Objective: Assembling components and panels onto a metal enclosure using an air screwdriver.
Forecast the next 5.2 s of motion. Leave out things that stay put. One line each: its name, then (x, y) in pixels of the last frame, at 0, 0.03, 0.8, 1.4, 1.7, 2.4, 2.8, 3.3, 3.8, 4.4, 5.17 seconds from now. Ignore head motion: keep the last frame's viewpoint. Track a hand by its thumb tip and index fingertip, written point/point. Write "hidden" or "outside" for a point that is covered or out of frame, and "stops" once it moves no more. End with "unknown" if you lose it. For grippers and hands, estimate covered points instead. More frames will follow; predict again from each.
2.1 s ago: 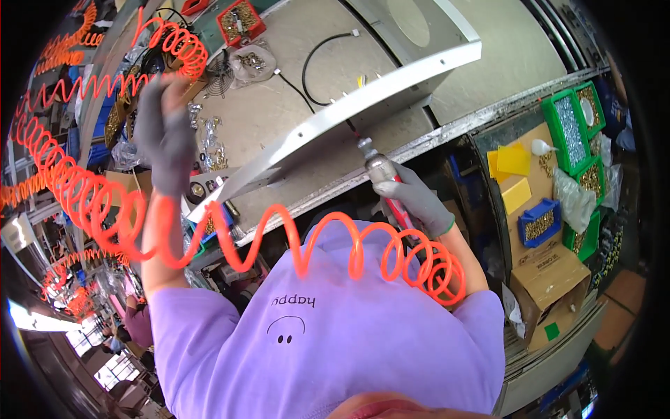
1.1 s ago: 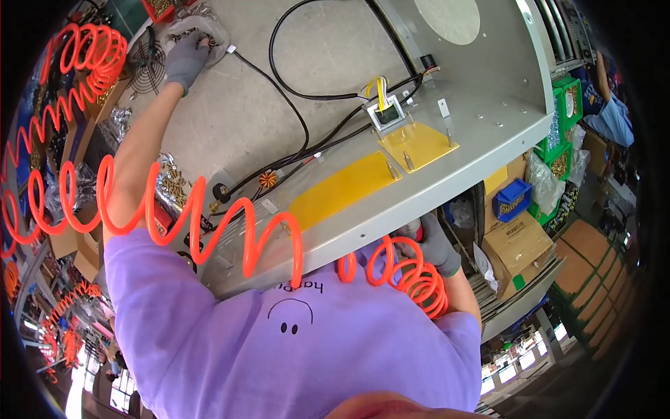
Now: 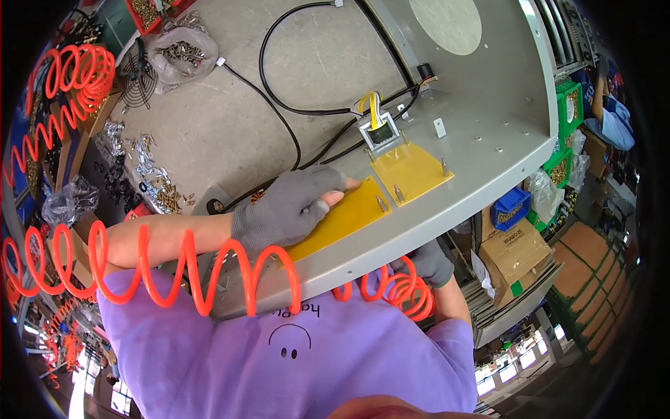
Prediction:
red and silver air screwdriver: hidden hidden hidden hidden hidden (408, 253) (406, 252) (404, 251) (402, 250) (401, 246) (398, 232)
left hand: (328, 197)/(351, 182) (328, 198)/(352, 182) (327, 204)/(356, 184) (325, 205)/(358, 182) (330, 206)/(359, 185) (359, 173)/(365, 169) (364, 169)/(357, 178) (362, 170)/(347, 174) (360, 168)/(353, 165) (363, 169)/(353, 163) (368, 155)/(362, 143)
right hand: (389, 265)/(389, 219) (389, 266)/(389, 219) (385, 263)/(388, 225) (376, 245)/(377, 220) (383, 255)/(383, 227) (391, 259)/(394, 226) (389, 258)/(392, 226) (387, 259)/(391, 224) (386, 261)/(390, 218) (385, 259)/(391, 213) (385, 249)/(394, 209)

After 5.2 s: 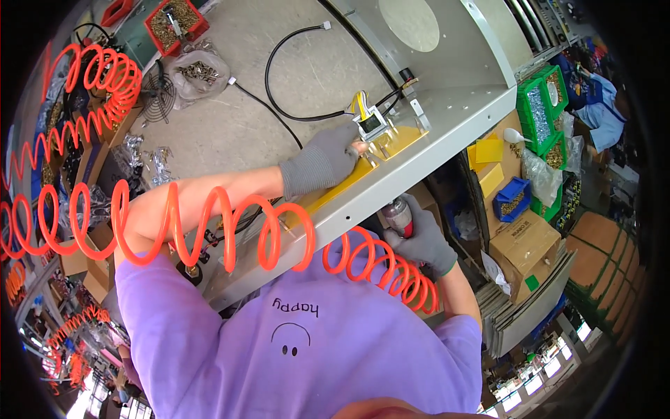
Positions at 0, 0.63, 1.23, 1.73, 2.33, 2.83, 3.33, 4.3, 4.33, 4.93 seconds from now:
red and silver air screwdriver: (399, 217) (402, 245) (406, 260) (395, 263) (383, 263) (357, 257) (335, 239) (346, 247) (348, 248) (363, 268)
small screw: hidden (386, 151) (362, 217) (356, 233) (347, 237) (314, 224) hidden hidden hidden hidden
left hand: (361, 143)/(356, 137) (370, 139)/(386, 132) (355, 215)/(366, 212) (348, 228)/(358, 227) (338, 236)/(348, 229) (305, 223)/(315, 216) (275, 193)/(283, 184) (169, 139)/(174, 133) (171, 119)/(175, 112) (220, 75)/(220, 72)
right hand: (388, 234)/(393, 197) (412, 264)/(395, 248) (402, 286)/(395, 254) (394, 288)/(388, 256) (383, 288)/(377, 258) (356, 284)/(347, 253) (338, 266)/(325, 232) (342, 272)/(338, 238) (341, 273)/(338, 238) (343, 279)/(352, 240)

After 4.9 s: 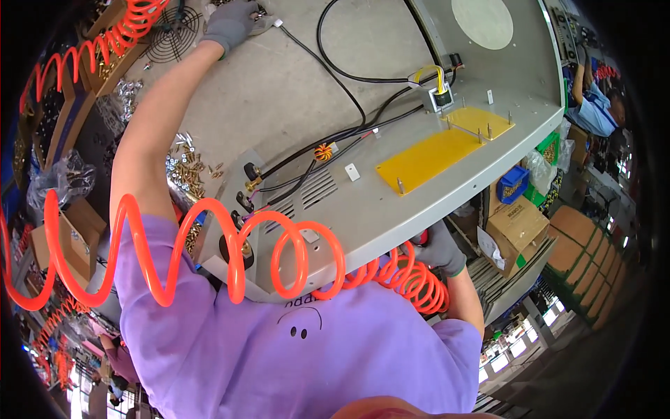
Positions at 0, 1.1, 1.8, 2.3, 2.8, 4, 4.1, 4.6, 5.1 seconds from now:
red and silver air screwdriver: (419, 238) hidden hidden hidden (407, 238) (407, 232) (405, 232) (401, 224) (414, 220)
metal hex standoff: hidden hidden hidden (376, 144) (376, 165) stops
left hand: (254, 17)/(251, 15) (365, 171)/(366, 164) (366, 170)/(364, 165) (377, 156)/(370, 155) (377, 157)/(366, 159) (370, 154)/(364, 148) (371, 153)/(365, 147) (373, 155)/(368, 144) (448, 109)/(418, 106)
right hand: (401, 249)/(403, 210) (397, 232)/(395, 211) (395, 234)/(395, 210) (390, 238)/(395, 208) (390, 240)/(391, 213) (390, 243)/(397, 203) (390, 241)/(397, 204) (389, 237)/(398, 197) (405, 242)/(409, 211)

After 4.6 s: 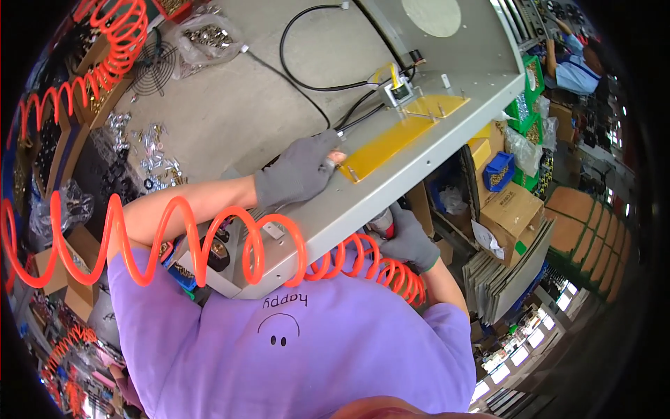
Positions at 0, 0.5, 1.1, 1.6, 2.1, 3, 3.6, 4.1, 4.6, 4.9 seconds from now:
red and silver air screwdriver: (381, 222) (393, 216) (412, 190) (432, 212) (427, 237) (421, 227) (433, 239) (459, 235) (464, 205) (461, 199)
small screw: hidden hidden hidden hidden (400, 200) (391, 171) (416, 188) (468, 156) (486, 137) (480, 131)
left hand: (339, 157)/(334, 147) (399, 99)/(373, 103) (411, 88)/(399, 93) (380, 68)/(383, 55) (397, 204)/(399, 192) (385, 162)/(392, 174) (412, 185)/(416, 183) unknown
right hand: (370, 236)/(375, 196) (386, 240)/(388, 209) (404, 216)/(403, 185) (441, 226)/(419, 215) (430, 261)/(410, 229) (426, 252)/(408, 223) (439, 265)/(413, 230) (462, 269)/(440, 216) (459, 225)/(449, 185) (449, 199)/(441, 161)

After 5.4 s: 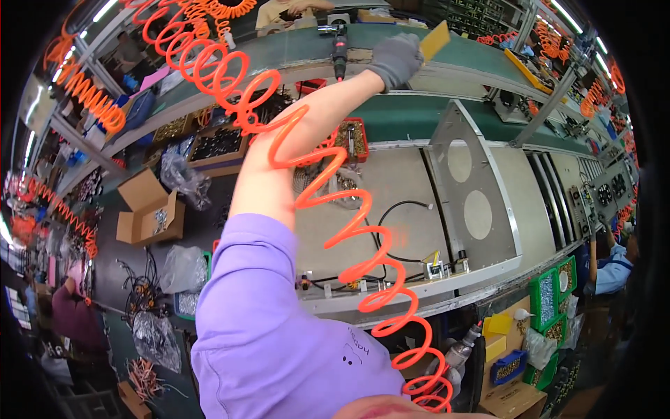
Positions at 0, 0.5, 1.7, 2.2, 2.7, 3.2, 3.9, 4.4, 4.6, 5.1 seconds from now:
red and silver air screwdriver: (457, 355) (430, 368) (394, 323) (397, 319) (402, 328) hidden hidden hidden hidden hidden
small yellow insulating sheet: (432, 42) (468, 251) (419, 263) (422, 267) (413, 259) (403, 267) (397, 284) (395, 285) stops
left hand: (414, 50)/(409, 45) (414, 221)/(426, 210) (379, 248)/(387, 238) (387, 253)/(391, 249) (386, 251)/(391, 248) (380, 264)/(389, 263) (375, 285)/(383, 282) (377, 288)/(383, 285) (372, 291)/(380, 286) (367, 294)/(381, 287)
right hand: (435, 310)/(438, 287) (417, 363)/(427, 345) (386, 329)/(391, 318) (387, 327)/(391, 317) (391, 335)/(400, 321) (395, 339)/(401, 331) (391, 347)/(397, 335) (392, 346)/(398, 334) (393, 347)/(398, 335) (395, 353)/(396, 341)

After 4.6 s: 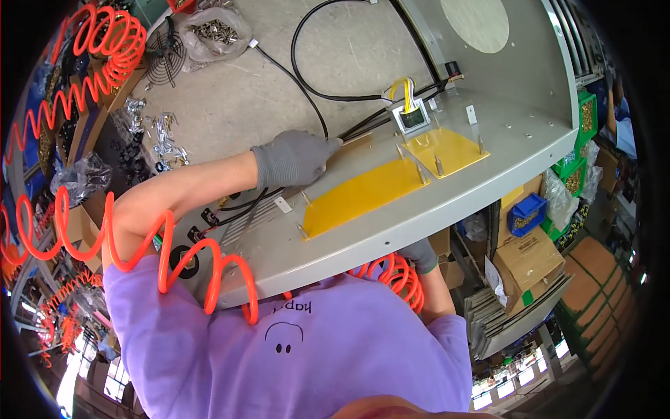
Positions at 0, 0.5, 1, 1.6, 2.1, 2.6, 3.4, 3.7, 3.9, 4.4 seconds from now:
metal hex standoff: hidden hidden hidden hidden hidden hidden hidden hidden (196, 92) (358, 129)
left hand: (319, 164)/(330, 146) (314, 172)/(334, 148) (315, 171)/(320, 158) (314, 170)/(315, 160) (311, 170)/(318, 162) (214, 34)/(209, 29) (176, 117)/(167, 116) (179, 116)/(174, 116) (199, 97)/(200, 101) (353, 122)/(352, 124)

